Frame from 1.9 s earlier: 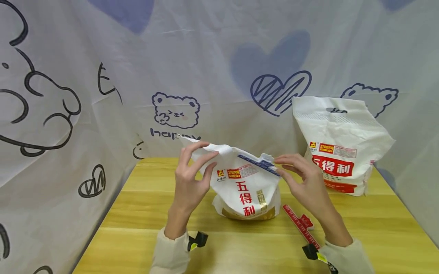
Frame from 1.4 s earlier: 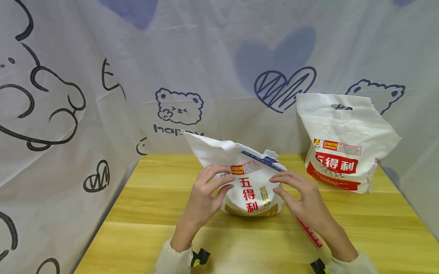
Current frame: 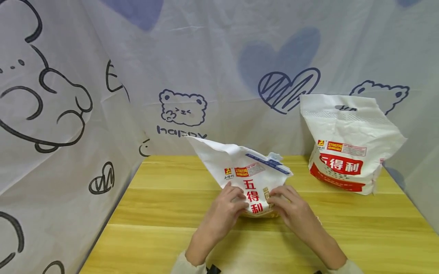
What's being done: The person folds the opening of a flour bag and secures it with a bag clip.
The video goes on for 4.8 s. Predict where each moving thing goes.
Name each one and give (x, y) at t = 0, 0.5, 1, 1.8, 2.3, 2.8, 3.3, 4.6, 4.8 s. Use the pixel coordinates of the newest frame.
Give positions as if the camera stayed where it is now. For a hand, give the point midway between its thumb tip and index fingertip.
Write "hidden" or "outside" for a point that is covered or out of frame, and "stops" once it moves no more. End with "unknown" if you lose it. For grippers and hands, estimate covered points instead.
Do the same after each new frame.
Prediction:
white and gold flour bag with blue clip: (247, 179) (241, 174) (220, 166) (191, 157) (177, 150) (170, 147) stops
left hand: (244, 204) (239, 200) (218, 191) (191, 177) (178, 170) (171, 164) (167, 163) (180, 167) (188, 167)
right hand: (266, 201) (260, 196) (239, 186) (211, 174) (197, 167) (192, 164) (188, 164) (196, 165) (204, 165)

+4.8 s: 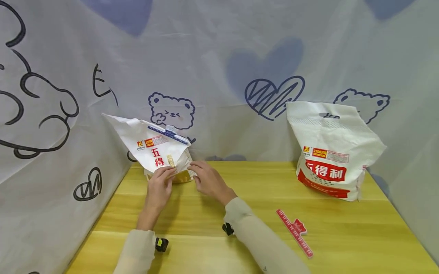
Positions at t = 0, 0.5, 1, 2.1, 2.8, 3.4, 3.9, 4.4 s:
left hand: (176, 172) (191, 173) (208, 174) (252, 174) (288, 174) (308, 172) (313, 170) (312, 171)
right hand: (191, 170) (206, 171) (225, 172) (281, 174) (318, 173) (331, 176) (332, 178) (332, 181)

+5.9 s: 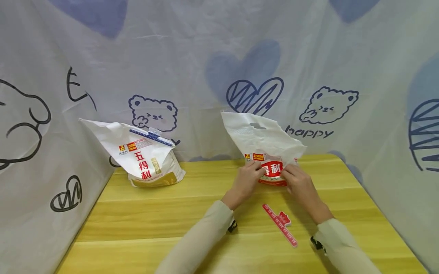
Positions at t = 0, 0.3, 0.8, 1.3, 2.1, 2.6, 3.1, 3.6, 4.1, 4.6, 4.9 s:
white and red flour bag: (266, 148) (253, 151) (239, 156) (230, 164) (221, 179) (220, 180) (221, 178) (221, 179) (223, 180) (224, 183) (224, 185)
left hand: (259, 170) (249, 173) (238, 179) (230, 188) (221, 206) (220, 208) (216, 201) (217, 165) (221, 151) (214, 153) (219, 162)
right hand: (277, 174) (268, 176) (255, 183) (248, 190) (243, 205) (243, 209) (242, 203) (257, 176) (255, 172) (258, 173) (256, 175)

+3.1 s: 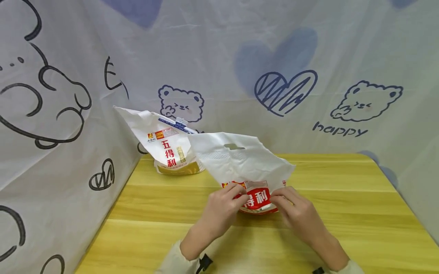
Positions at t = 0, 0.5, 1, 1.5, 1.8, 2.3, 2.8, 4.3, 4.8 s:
white and red flour bag: (246, 171) (248, 173) (249, 173) (250, 177) stops
left hand: (240, 194) (245, 158) (249, 144) (241, 146) (246, 156) (246, 154) (242, 154) (238, 151) (238, 154)
right hand: (267, 198) (285, 172) (282, 167) (284, 169) (283, 171) (281, 172) (280, 170) (282, 170) (286, 172)

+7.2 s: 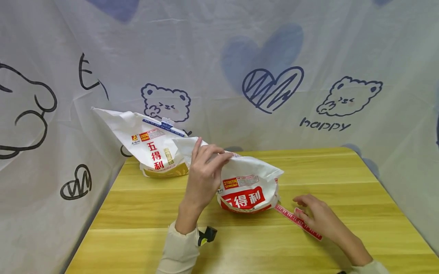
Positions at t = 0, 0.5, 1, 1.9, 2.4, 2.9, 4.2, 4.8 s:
red bag clip: (299, 221) (299, 219) (299, 218) (304, 217) (308, 218) (310, 217) (320, 197) (323, 191)
right hand: (288, 203) (288, 208) (288, 213) (298, 206) (300, 207) (303, 207) (313, 194) (317, 189)

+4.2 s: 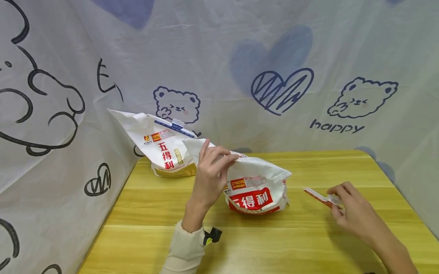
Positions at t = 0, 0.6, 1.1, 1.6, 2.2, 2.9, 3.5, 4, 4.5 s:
red bag clip: (328, 200) (331, 193) (331, 186) (328, 178) (315, 171) (306, 160) (294, 155) (284, 156) (276, 161)
right hand: (322, 197) (327, 192) (328, 185) (326, 178) (317, 170) (306, 156) (297, 151) (290, 150) (281, 154)

